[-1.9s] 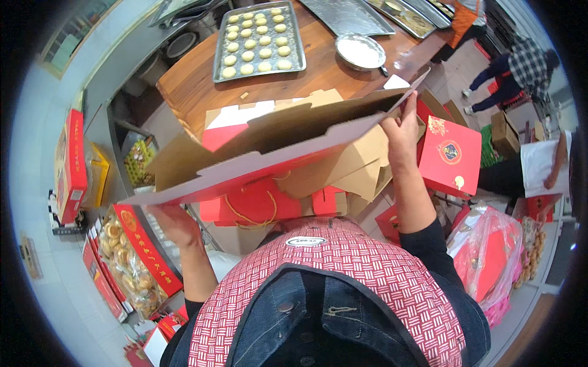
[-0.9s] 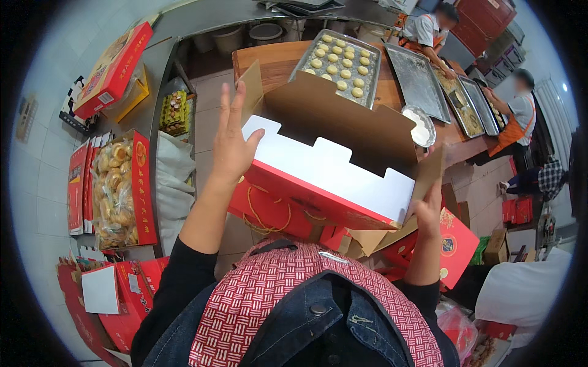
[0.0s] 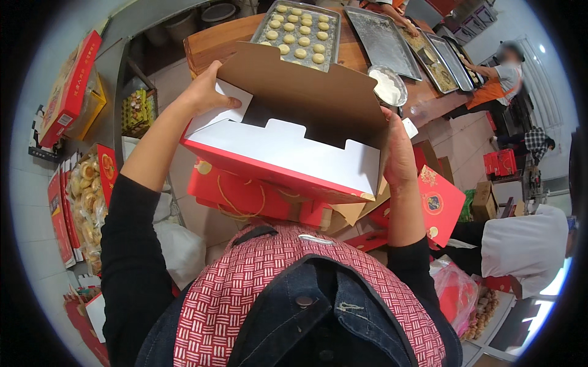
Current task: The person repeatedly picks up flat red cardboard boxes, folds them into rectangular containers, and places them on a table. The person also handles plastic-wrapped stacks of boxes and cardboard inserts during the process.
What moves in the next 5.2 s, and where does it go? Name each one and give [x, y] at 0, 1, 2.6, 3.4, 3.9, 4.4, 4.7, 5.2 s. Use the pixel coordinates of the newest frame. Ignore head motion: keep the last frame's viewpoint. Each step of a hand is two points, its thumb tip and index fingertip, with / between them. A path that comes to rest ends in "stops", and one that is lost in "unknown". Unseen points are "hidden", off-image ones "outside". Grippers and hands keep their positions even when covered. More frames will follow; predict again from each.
red cardboard gift box: [289, 138] [288, 142] [290, 138] [377, 210] [410, 295] [423, 277] [403, 259] [403, 259]
left hand: [236, 104]/[226, 68] [245, 113]/[233, 86] [213, 166]/[230, 158] [264, 101]/[304, 83] [339, 212]/[346, 211] [328, 238]/[332, 238] [304, 253]/[304, 250] [213, 190]/[206, 181]
right hand: [381, 129]/[379, 108] [350, 141]/[370, 114] [371, 161]/[356, 152] [435, 260]/[432, 253] [420, 311]/[423, 307] [418, 293]/[419, 292] [378, 272]/[368, 266] [307, 203]/[316, 193]

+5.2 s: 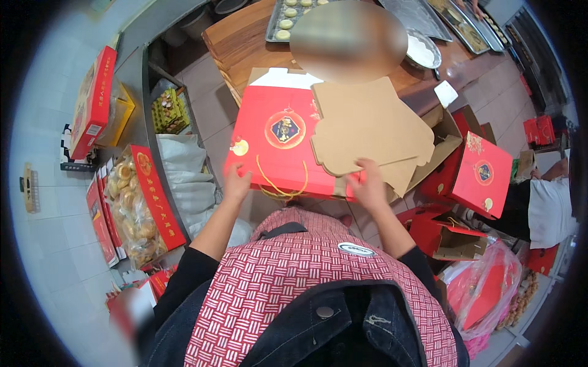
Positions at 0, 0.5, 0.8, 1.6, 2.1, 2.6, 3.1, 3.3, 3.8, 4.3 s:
stack of brown cardboard inserts: [369, 131] [369, 131] [368, 130] [362, 106] [231, 113] [163, 54] [99, 142] [96, 205] [97, 269] [139, 331]
left hand: [251, 172]/[243, 164] [266, 148]/[267, 142] [322, 119]/[319, 119] [311, 115]/[298, 120] [215, 157]/[214, 147] [163, 82]/[157, 79] [112, 176]/[105, 180] [112, 217]/[108, 228] [103, 273]/[106, 284] [139, 329]/[137, 328]
right hand: [349, 174]/[359, 163] [418, 186]/[412, 191] [422, 153]/[413, 154] [389, 140]/[381, 140] [263, 136]/[267, 131] [251, 95]/[252, 97] [250, 132]/[250, 132] [242, 129]/[242, 129] [234, 148]/[233, 149] [280, 158]/[281, 160]

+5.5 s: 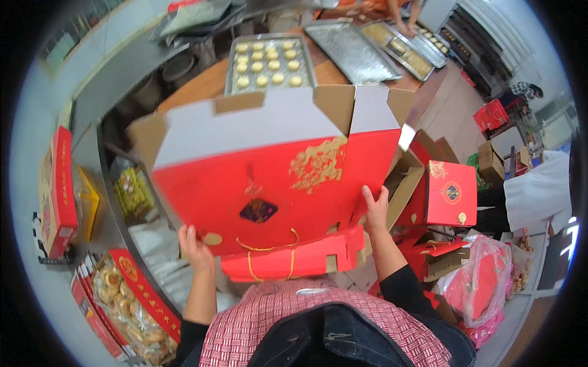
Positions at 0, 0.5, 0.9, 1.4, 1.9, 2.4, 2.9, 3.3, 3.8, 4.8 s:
red cardboard gift box: [271, 174] [315, 208] [344, 248] [349, 250] [272, 222] [265, 228] [275, 235] [310, 239] [294, 259] [307, 235]
left hand: [189, 228]/[188, 223] [205, 267]/[182, 252] [224, 280]/[215, 270] [306, 237]/[231, 171] [231, 279]/[219, 263] [172, 292]/[168, 276] [159, 251]/[155, 227] [200, 201]/[201, 183] [220, 219]/[193, 180] [243, 197]/[239, 163]
right hand: [365, 188]/[375, 183] [401, 160]/[445, 121] [457, 184]/[462, 156] [423, 245]/[419, 233] [288, 278]/[279, 239] [319, 99]/[359, 61] [377, 166]/[362, 123] [405, 217]/[404, 158] [437, 243]/[450, 186] [381, 229]/[397, 192]

